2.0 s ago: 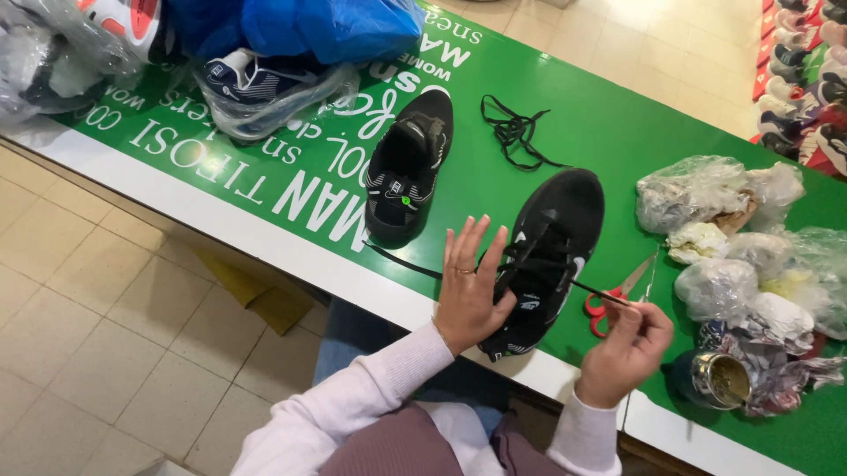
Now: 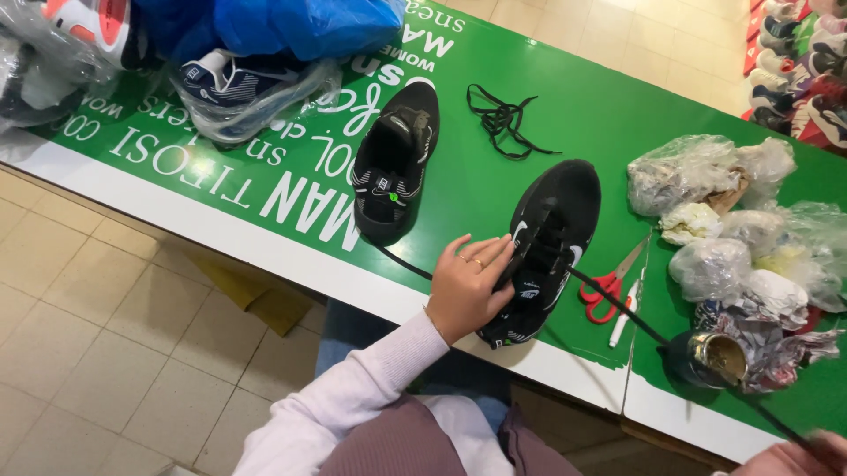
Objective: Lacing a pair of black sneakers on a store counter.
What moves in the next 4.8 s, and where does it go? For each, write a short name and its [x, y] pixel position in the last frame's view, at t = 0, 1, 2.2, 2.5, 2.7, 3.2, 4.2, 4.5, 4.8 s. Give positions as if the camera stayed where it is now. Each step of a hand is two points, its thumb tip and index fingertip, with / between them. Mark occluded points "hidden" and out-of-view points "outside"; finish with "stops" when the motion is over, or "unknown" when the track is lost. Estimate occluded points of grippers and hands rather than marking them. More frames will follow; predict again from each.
black sneaker with white swoosh: [543, 254] [548, 264] [548, 285] [544, 286] [535, 277] [529, 254] [505, 289] stops
black shoelace: [648, 331] [582, 350] [549, 273] [547, 274] [541, 266] [529, 260] [505, 260] stops
left hand: [511, 279]/[516, 244] [517, 314]/[515, 317] [489, 256]/[499, 262] [490, 263]/[498, 267] [491, 266]/[498, 269] [504, 280]/[508, 261] [483, 265]/[488, 262] [483, 266]/[490, 259] [497, 281]/[503, 263]
right hand: outside [724, 366]/[723, 350] [542, 301]/[538, 296] [549, 292]/[548, 290] [546, 272]/[544, 269] [536, 279]/[538, 267] [515, 270]/[514, 269] stops

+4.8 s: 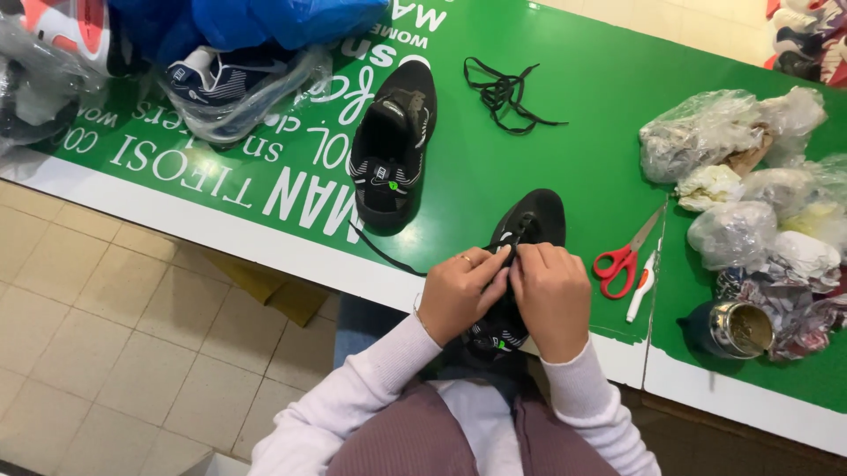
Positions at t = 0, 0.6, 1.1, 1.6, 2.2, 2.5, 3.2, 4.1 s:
black shoelace: [512, 247] [514, 240] [487, 247] [455, 249] [467, 270] [471, 270] [505, 257] [453, 242]
left hand: [504, 269]/[509, 250] [505, 245]/[498, 248] [423, 209]/[423, 223] [299, 215]/[308, 230] [338, 293]/[336, 289] [407, 285]/[409, 268] [498, 257]/[486, 261] [233, 231]/[276, 204]
right hand: [517, 258]/[518, 253] [515, 273]/[531, 230] [541, 282]/[600, 245] [540, 281]/[593, 242] [554, 276]/[560, 257] [547, 270]/[545, 260] [557, 270]/[573, 232] [526, 300]/[556, 277]

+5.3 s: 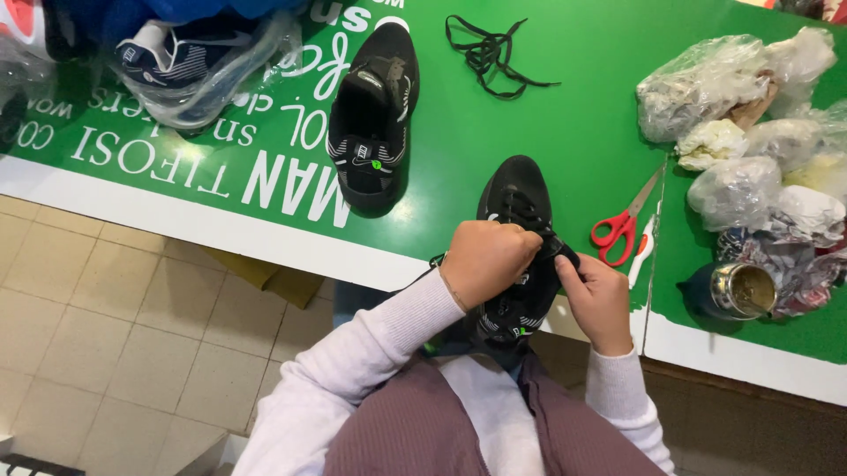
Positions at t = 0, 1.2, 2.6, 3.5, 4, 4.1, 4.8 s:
black sneaker with white swoosh: [516, 254] [515, 255] [516, 258] [534, 226] [537, 241] [536, 249] [533, 243]
black shoelace: [536, 238] [539, 242] [593, 265] [578, 295] [564, 281] [557, 279] [546, 265]
left hand: [526, 246]/[521, 254] [530, 248]/[519, 256] [520, 245]/[529, 194] [495, 242]/[481, 247] [514, 268]/[518, 266] [519, 277]/[525, 275] [522, 286]/[538, 274]
right hand: [563, 262]/[559, 273] [546, 253]/[547, 246] [778, 324]/[783, 318] [787, 311]/[786, 318] [598, 290]/[597, 277] [585, 290]/[579, 275] [571, 288]/[567, 273]

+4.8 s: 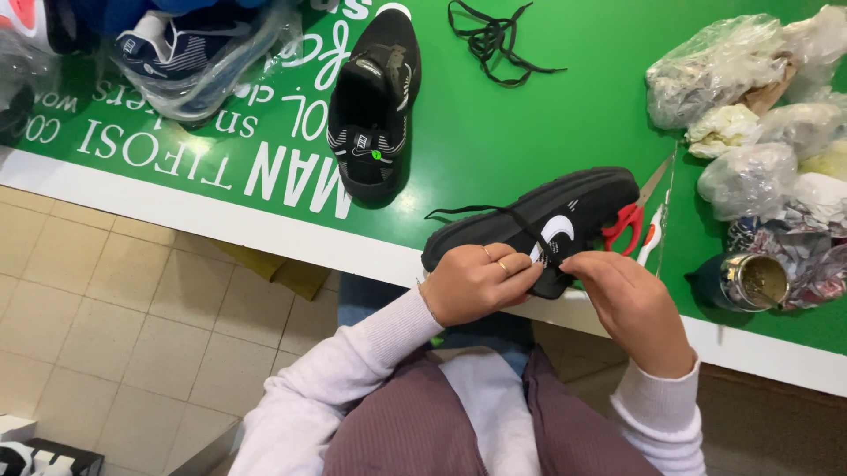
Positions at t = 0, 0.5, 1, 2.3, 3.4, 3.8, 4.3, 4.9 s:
black sneaker with white swoosh: [536, 231] [528, 205] [532, 221] [527, 224] [503, 223] stops
black shoelace: [549, 254] [555, 226] [548, 237] [545, 244] [492, 199] [490, 204] [496, 215] [500, 215]
left hand: [525, 276]/[540, 263] [519, 208]/[518, 208] [544, 274]/[540, 275] [539, 272]/[534, 277] [486, 211]/[483, 195] [488, 219]/[484, 205] [481, 217]/[480, 199] [485, 222]/[485, 181]
right hand: [575, 278]/[570, 262] [589, 199]/[574, 199] [587, 244]/[570, 241] [565, 272]/[561, 261] [498, 210]/[511, 195] [495, 205]/[503, 205] [512, 259]/[515, 255] [511, 268]/[515, 261]

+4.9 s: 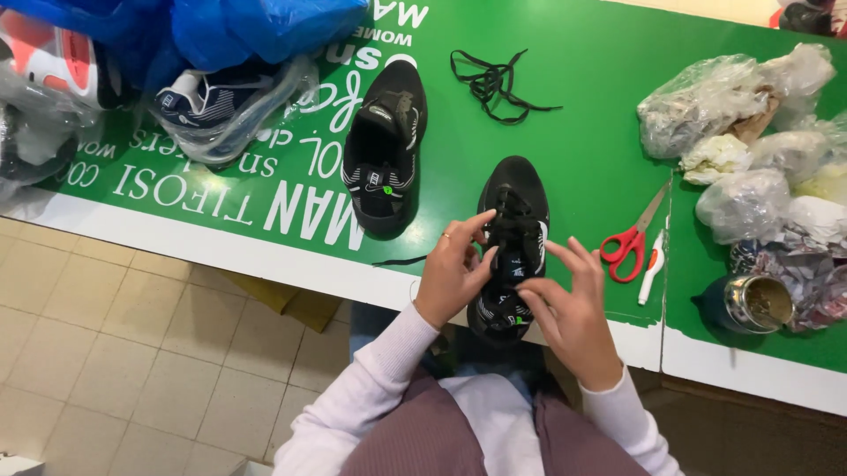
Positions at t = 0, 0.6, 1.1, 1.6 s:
black shoelace: [507, 241] [511, 235] [498, 231] [489, 232]
left hand: [493, 248]/[492, 210] [510, 260]/[490, 256] [504, 288]/[482, 291] [494, 292]/[481, 291]
right hand: [520, 292]/[523, 284] [536, 255]/[554, 235] [537, 257]/[529, 250] [518, 291]/[519, 250]

